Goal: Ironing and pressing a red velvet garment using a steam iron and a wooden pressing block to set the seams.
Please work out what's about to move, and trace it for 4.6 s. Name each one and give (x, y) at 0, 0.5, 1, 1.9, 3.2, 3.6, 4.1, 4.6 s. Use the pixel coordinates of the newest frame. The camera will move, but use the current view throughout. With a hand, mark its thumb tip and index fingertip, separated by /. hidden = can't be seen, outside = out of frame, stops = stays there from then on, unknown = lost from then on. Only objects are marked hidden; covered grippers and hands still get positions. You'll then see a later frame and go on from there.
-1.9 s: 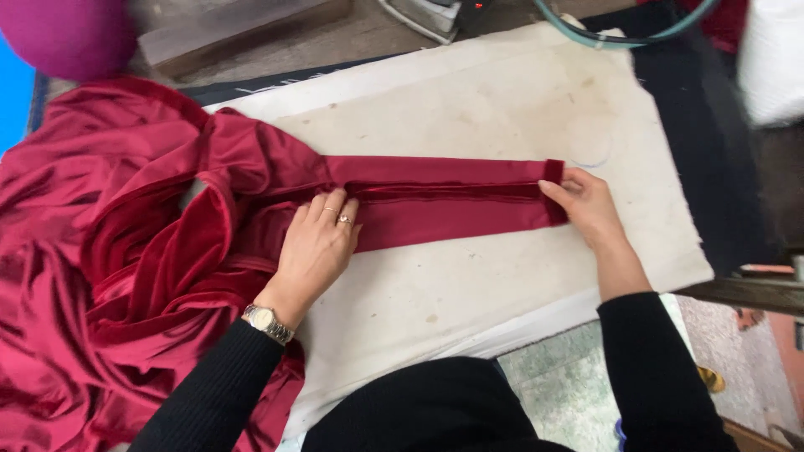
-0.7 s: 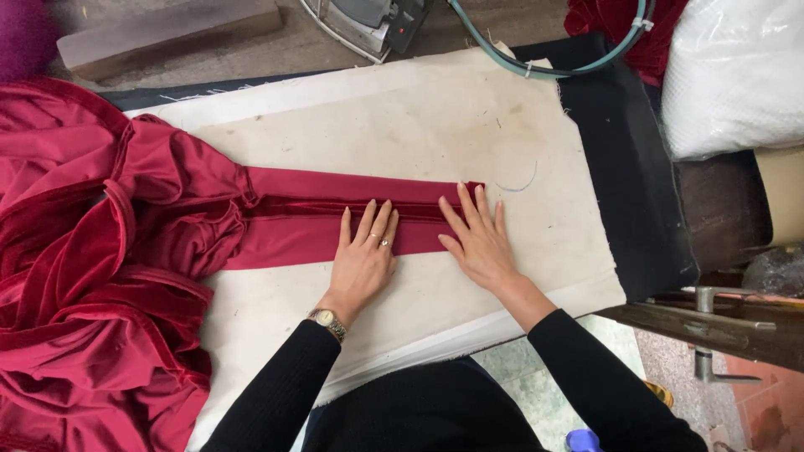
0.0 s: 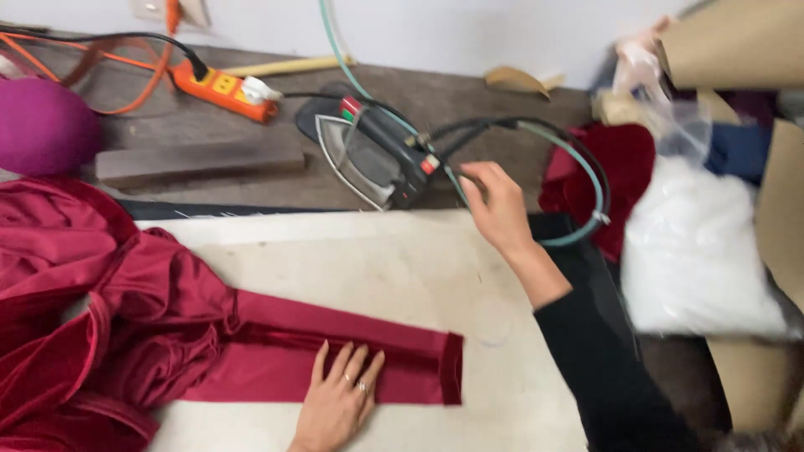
red velvet garment: (113, 326) (100, 354) (101, 383) (84, 400) (30, 425) (28, 420) (15, 424) (9, 416)
steam iron: (377, 153) (383, 161) (482, 307) (486, 387) (447, 374) (387, 363) (357, 355) (453, 387)
left hand: (374, 393)/(383, 354) (375, 390)/(380, 353) (368, 395)/(381, 366) (341, 396)/(353, 358) (233, 380)/(244, 344) (227, 378)/(236, 344) (220, 366)/(227, 334) (208, 369)/(210, 332)
right hand: (466, 179)/(461, 169) (344, 130)/(366, 148) (455, 309)/(488, 326) (450, 407)/(486, 417) (389, 398)/(434, 407) (304, 393)/(362, 402) (259, 382)/(315, 392) (379, 404)/(427, 423)

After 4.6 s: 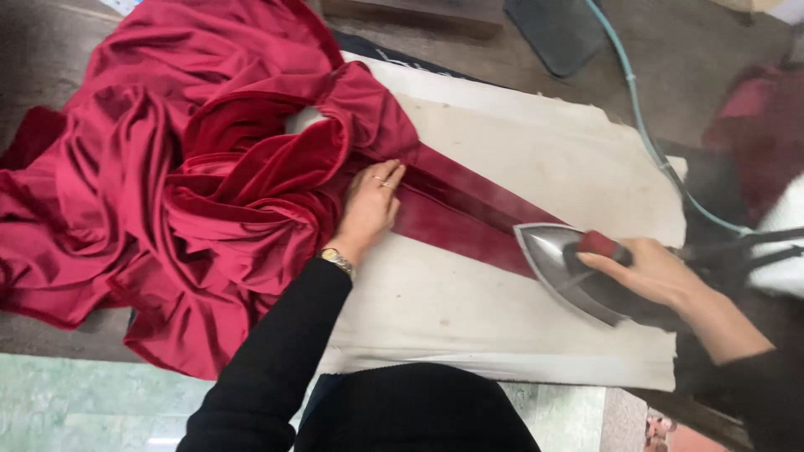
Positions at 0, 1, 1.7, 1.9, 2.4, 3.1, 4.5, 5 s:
red velvet garment: (251, 188) (314, 195) (308, 184) (304, 185) (275, 189) (273, 170) (312, 171) (312, 171)
steam iron: (590, 274) (659, 306) (610, 283) (654, 309) (559, 255) (592, 275) (587, 84) (589, 94)
wooden pressing block: (421, 15) (421, 15) (421, 15) (421, 15) (421, 15) (421, 15) (431, 4) (513, 110)
left hand: (393, 199)/(404, 166) (478, 246)/(488, 218) (475, 240)/(493, 211) (435, 226)/(452, 196) (409, 207)/(422, 178) (398, 202)/(413, 176) (402, 9)/outside (476, 128)/(493, 100)
right hand: (579, 254)/(612, 281) (695, 298)/(713, 325) (636, 283)/(661, 301) (682, 299)/(701, 320) (569, 245)/(597, 264) (609, 263)/(636, 285) (668, 87)/(677, 73) (651, 374)/(639, 370)

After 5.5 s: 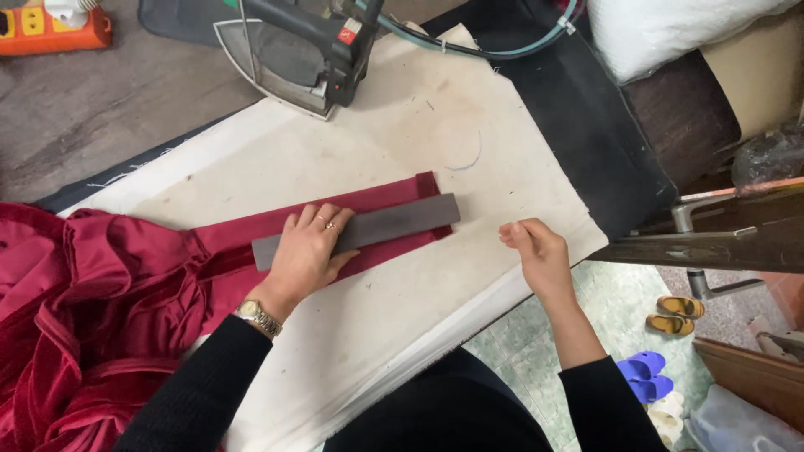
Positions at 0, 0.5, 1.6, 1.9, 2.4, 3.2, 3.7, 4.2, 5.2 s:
red velvet garment: (113, 333) (113, 333) (46, 406) (9, 445) (42, 419) (50, 400) (50, 398) (53, 402) (76, 385)
wooden pressing block: (356, 231) (147, 174) (58, 156) stops
left hand: (351, 257)/(349, 214) (155, 206)/(128, 165) (241, 305)/(251, 312) (192, 276)/(176, 259) (262, 295)/(287, 291) (277, 308)/(274, 287) (264, 300)/(275, 290) (261, 288)/(265, 275) (219, 284)/(188, 276)
right hand: (515, 225)/(504, 229) (444, 197)/(455, 187) (355, 233)/(332, 214) (368, 227)/(347, 197) (412, 252)/(395, 210) (391, 284)/(377, 245) (391, 260)/(378, 226) (399, 252)/(387, 215) (423, 229)/(418, 201)

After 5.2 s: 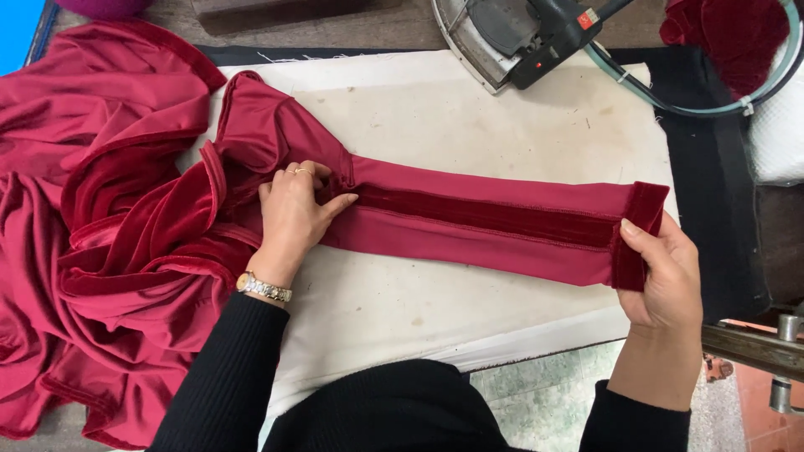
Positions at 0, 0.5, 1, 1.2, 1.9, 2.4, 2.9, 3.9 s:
red velvet garment: (188, 232) (200, 231) (213, 217) (211, 218) (190, 235) (143, 229) (150, 245) (186, 244)
left hand: (355, 198)/(326, 177) (338, 182)/(331, 188) (359, 187)/(336, 183) (362, 199)/(337, 185) (353, 204)/(324, 190) (249, 191)/(239, 194) (147, 252)/(135, 256) (174, 255)/(170, 256)
right hand: (625, 225)/(621, 197) (596, 220)/(596, 204) (582, 230)/(586, 227) (567, 225)/(578, 226) (571, 220)/(590, 217) (641, 218)/(646, 218) (616, 218)/(604, 208) (597, 233)/(584, 226)

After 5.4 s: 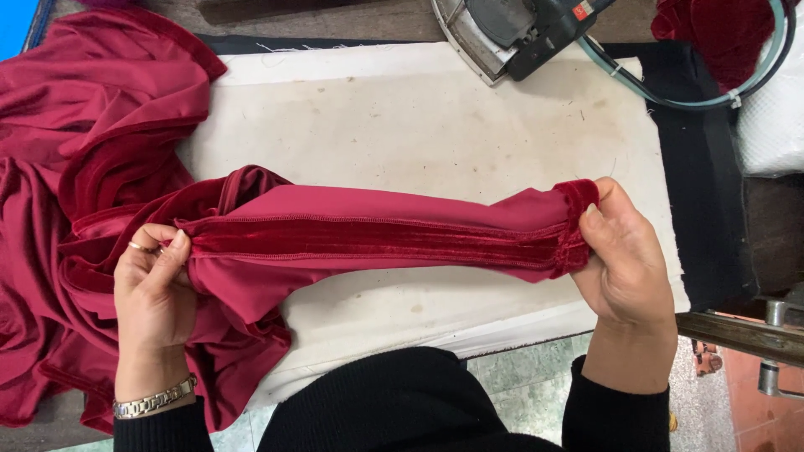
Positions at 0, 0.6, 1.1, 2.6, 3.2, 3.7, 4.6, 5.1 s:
red velvet garment: (182, 226) (166, 217) (137, 230) (120, 258) (141, 236) (142, 237) (180, 216) (178, 195)
left hand: (183, 237)/(176, 239) (188, 237)/(179, 240) (213, 234)/(202, 232) (402, 248)/(377, 178) (438, 221)/(419, 170) (447, 238)/(398, 151) (343, 243)/(340, 239) (189, 196)/(200, 210)
right hand: (587, 210)/(574, 203) (581, 205)/(563, 185) (543, 206)/(540, 174) (464, 115)/(449, 82) (493, 151)/(443, 157) (470, 186)/(463, 141) (553, 167)/(543, 135) (488, 151)/(480, 166)

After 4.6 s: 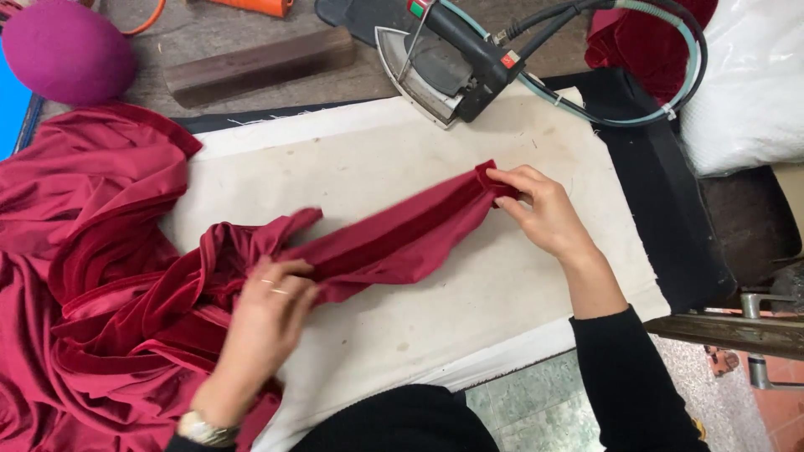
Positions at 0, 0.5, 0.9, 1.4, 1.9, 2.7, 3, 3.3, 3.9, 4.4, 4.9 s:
red velvet garment: (157, 289) (156, 269) (146, 265) (149, 265) (157, 271) (132, 288) (125, 292) (116, 293) (107, 305) stops
steam iron: (446, 69) (446, 69) (446, 69) (446, 69) (432, 61) (452, 212) (464, 194) (493, 137) stops
left hand: (315, 292)/(313, 289) (168, 267)/(180, 279) (251, 253)/(256, 245) (426, 257)/(414, 206) (421, 252)/(419, 224) (338, 266)/(342, 257) (338, 267)/(340, 255) (308, 274)/(309, 256) (294, 277)/(282, 254) (295, 277)/(283, 250) (303, 265)/(295, 262)
right hand: (500, 199)/(487, 171) (443, 190)/(439, 204) (418, 219)/(426, 226) (471, 55)/(476, 50) (399, 12)/(425, 31) (438, 226)/(468, 216) (436, 195)/(471, 192) (465, 98)/(504, 119) (397, 220)/(404, 217) (392, 222)/(400, 213) (406, 227)/(412, 219)

